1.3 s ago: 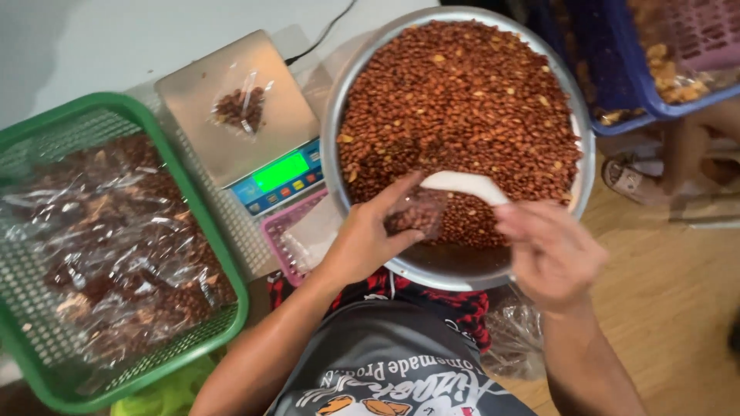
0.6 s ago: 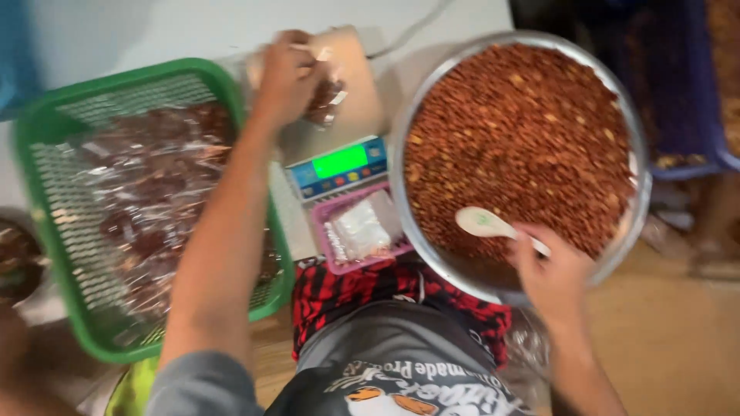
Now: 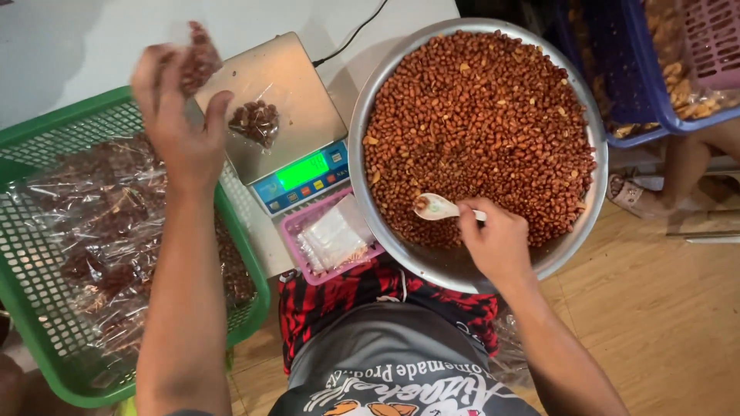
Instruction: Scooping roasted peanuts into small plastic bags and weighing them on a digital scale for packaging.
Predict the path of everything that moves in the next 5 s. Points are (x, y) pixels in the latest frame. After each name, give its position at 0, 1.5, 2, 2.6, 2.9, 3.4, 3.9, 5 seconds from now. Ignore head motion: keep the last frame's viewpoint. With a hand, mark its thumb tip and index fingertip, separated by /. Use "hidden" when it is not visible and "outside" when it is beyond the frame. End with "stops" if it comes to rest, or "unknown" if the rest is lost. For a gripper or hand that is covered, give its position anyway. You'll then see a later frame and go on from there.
white plastic spoon: (446, 209) (530, 189) (490, 209) (467, 190) (479, 195) (476, 216) (446, 208) (523, 200)
small clear bag of peanuts: (256, 120) (256, 120) (221, 98) (131, 281) (145, 277) hidden hidden hidden
small clear bag of peanuts: hidden (386, 175) (259, 124) (254, 118) stops
small clear bag of peanuts: hidden hidden hidden hidden hidden hidden (326, 237) (433, 209)
left hand: (231, 85)/(185, 51) (366, 165)/(371, 181) (219, 75)/(217, 67) (142, 278)/(137, 262) (182, 263)/(138, 256) (344, 232)/(335, 233) (350, 240)/(330, 234) (437, 210)/(425, 196)
right hand: (464, 207)/(459, 205) (563, 213)/(559, 206) (522, 226)/(518, 215) (498, 196)/(497, 191) (510, 202)/(507, 195) (498, 214)/(495, 211) (446, 208)/(441, 211) (556, 198)/(541, 195)

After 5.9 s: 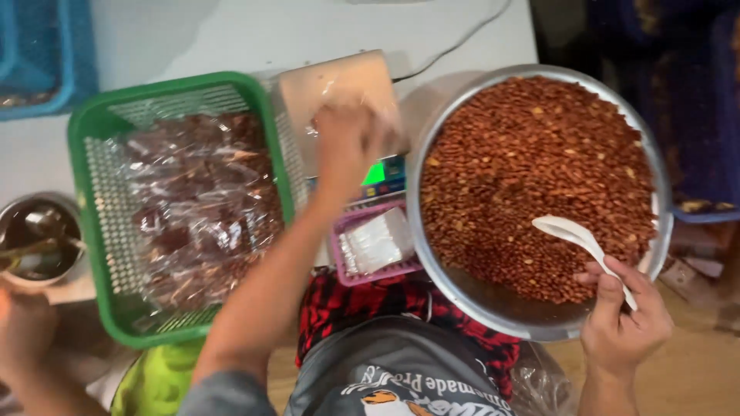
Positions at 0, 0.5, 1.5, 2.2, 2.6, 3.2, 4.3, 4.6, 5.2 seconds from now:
white plastic spoon: (580, 239) (499, 242) (564, 211) (507, 227) (510, 230) (490, 249) (570, 255) (574, 236) (525, 251)
small clear bag of peanuts: (326, 116) (320, 64) hidden hidden hidden hidden hidden hidden hidden
small clear bag of peanuts: (376, 125) (344, 105) (344, 105) (192, 239) (232, 232) hidden hidden hidden hidden
small clear bag of peanuts: hidden hidden (452, 226) (337, 105) (337, 105) (337, 105) (337, 105) (337, 105) (324, 90)
small clear bag of peanuts: hidden hidden hidden hidden hidden hidden (486, 241) (495, 239) (337, 108)
left hand: (388, 127)/(389, 142) (332, 93)/(318, 60) (465, 252)/(479, 190) (203, 230)/(184, 214) (262, 223)/(228, 216) (382, 237)/(366, 241) (506, 239)/(501, 225) (509, 255)/(514, 225) (342, 76)/(331, 77)
right hand: (611, 271)/(609, 259) (519, 245)/(520, 247) (585, 236)/(575, 235) (540, 241)/(536, 237) (540, 242)/(535, 238) (504, 243)/(506, 248) (604, 261)/(590, 256) (595, 277)/(589, 271) (552, 268)/(549, 255)

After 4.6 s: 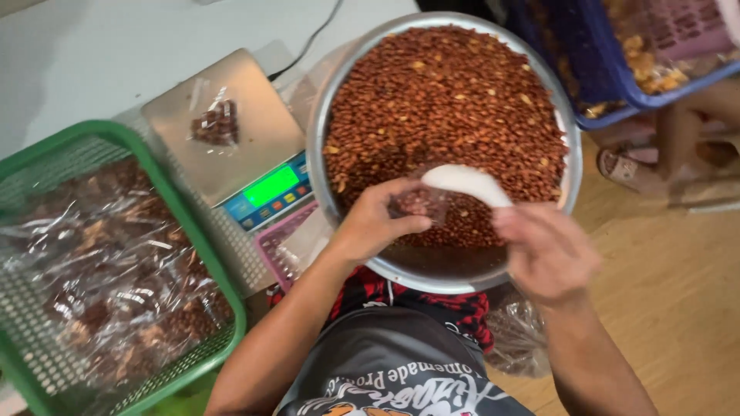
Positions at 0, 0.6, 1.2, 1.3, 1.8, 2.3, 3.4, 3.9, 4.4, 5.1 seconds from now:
white plastic spoon: (472, 185) (442, 210) (415, 212) (417, 212) (435, 217) (403, 201) (453, 196) (431, 200) (470, 188) (434, 201)
small clear bag of peanuts: (215, 120) (191, 111) (160, 311) (182, 309) hidden hidden hidden hidden hidden hidden
small clear bag of peanuts: (419, 206) (219, 124) (212, 130) (212, 130) (212, 130) (212, 130) (212, 130) (212, 130) (212, 130) outside
small clear bag of peanuts: hidden hidden hidden hidden hidden (302, 239) (405, 218) (415, 214) (315, 158) (199, 138)
left hand: (427, 220)/(426, 188) (203, 91)/(194, 95) (159, 325)/(145, 305) (181, 327)/(166, 311) (320, 237)/(310, 242) (314, 244)/(292, 236) (416, 222)/(421, 196) (421, 230)/(430, 187) (297, 158)/(296, 166) (21, 281)/(29, 270)
right hand: (501, 219)/(493, 215) (470, 220)/(465, 207) (437, 209)/(435, 204) (440, 209)/(437, 204) (453, 209)/(452, 207) (427, 193)/(419, 192) (477, 201)/(468, 198) (464, 217)/(451, 213) (501, 206)/(496, 195) (460, 206)/(458, 200)

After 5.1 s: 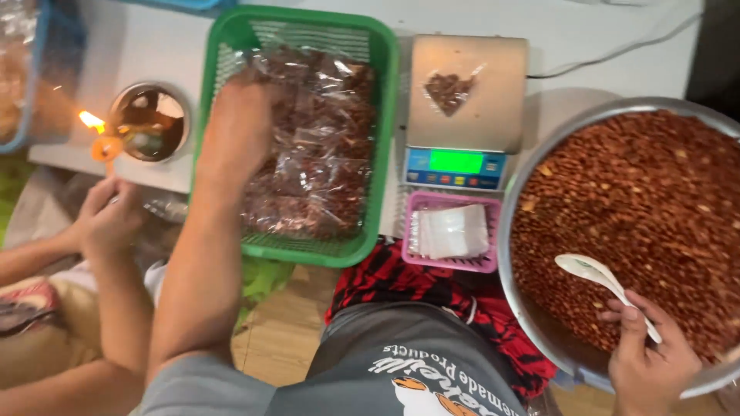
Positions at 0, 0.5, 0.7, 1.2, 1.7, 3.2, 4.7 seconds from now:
white plastic spoon: (605, 278) (597, 268) (601, 272) (607, 280) (581, 287) (700, 304) hidden
small clear bag of peanuts: (257, 81) (225, 87) (254, 55) hidden hidden hidden hidden
small clear bag of peanuts: hidden hidden hidden hidden hidden (547, 219) (548, 292)
left hand: (280, 109)/(286, 105) (216, 95)/(231, 57) (241, 45)/(250, 35) (358, 150)/(365, 137) (452, 233)/(439, 233) (562, 202)/(564, 213) (564, 289)/(581, 279)
right hand: (635, 302)/(631, 294) (625, 285)/(623, 279) (628, 291)/(625, 283) (636, 304)/(633, 293) (600, 285)/(598, 289) (727, 351)/(725, 335) (608, 315)/(590, 292)

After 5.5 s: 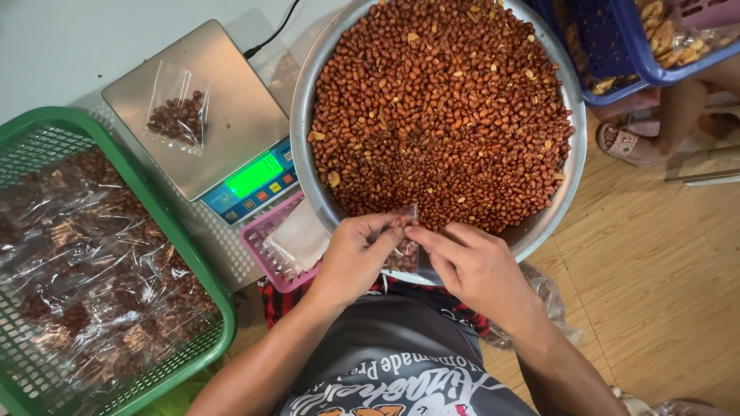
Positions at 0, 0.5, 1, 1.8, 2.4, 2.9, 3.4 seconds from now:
white plastic spoon: hidden hidden (422, 221) (513, 195) (504, 202) (416, 210) (481, 206)
small clear bag of peanuts: (401, 243) (403, 260) (181, 121) stops
small clear plastic bag: hidden hidden hidden hidden (259, 241) (326, 224) (403, 205)
left hand: (404, 225)/(414, 217) (404, 214)/(419, 223) (70, 256)/(72, 225) (289, 236)/(272, 245) (266, 257)/(265, 257) (305, 239)/(311, 237) (392, 198)/(390, 191)
right hand: (432, 242)/(407, 233) (426, 240)/(406, 220) (447, 211)/(440, 192) (534, 211)/(528, 200) (511, 219)/(509, 224) (443, 209)/(430, 204) (514, 204)/(500, 198)

